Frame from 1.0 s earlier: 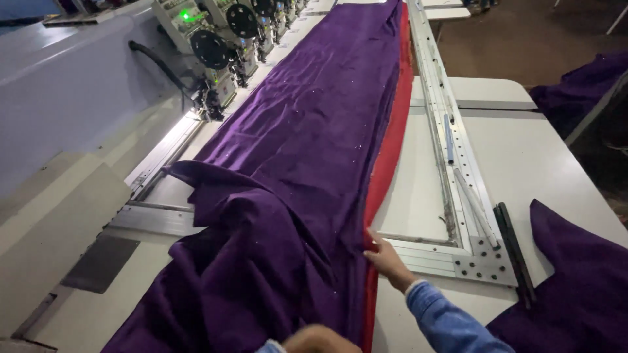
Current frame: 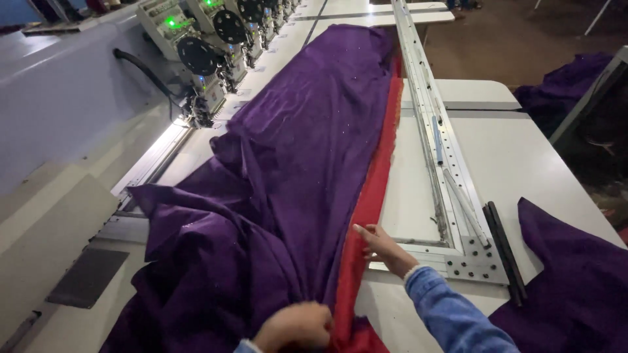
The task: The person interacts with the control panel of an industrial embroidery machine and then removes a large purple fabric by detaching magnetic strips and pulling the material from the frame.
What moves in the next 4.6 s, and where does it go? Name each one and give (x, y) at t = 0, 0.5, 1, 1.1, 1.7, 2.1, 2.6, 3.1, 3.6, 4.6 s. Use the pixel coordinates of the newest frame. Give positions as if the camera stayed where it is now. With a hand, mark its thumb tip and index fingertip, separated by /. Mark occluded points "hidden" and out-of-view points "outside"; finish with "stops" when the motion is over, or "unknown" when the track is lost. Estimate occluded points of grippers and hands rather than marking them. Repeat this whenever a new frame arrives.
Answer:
large purple fabric with red border: (285, 191) (271, 196) (267, 194) (263, 200) (272, 218) (274, 207) (272, 215) (272, 217) (271, 223) (230, 318)
left hand: (324, 335)/(325, 337) (381, 297)/(376, 305) (309, 240)/(307, 231) (306, 252)/(307, 248) (344, 340)/(319, 338) (349, 207)/(320, 186) (337, 264)/(354, 261) (351, 188)/(334, 177) (308, 229)/(318, 224) outside
right hand: (353, 227)/(364, 228) (282, 318)/(271, 277) (331, 332)/(307, 322) (338, 316)/(316, 311) (362, 243)/(356, 220) (331, 300)/(318, 292) (364, 185)/(385, 189) (340, 233)/(330, 208) (351, 212)/(351, 214) (306, 291)/(326, 253)

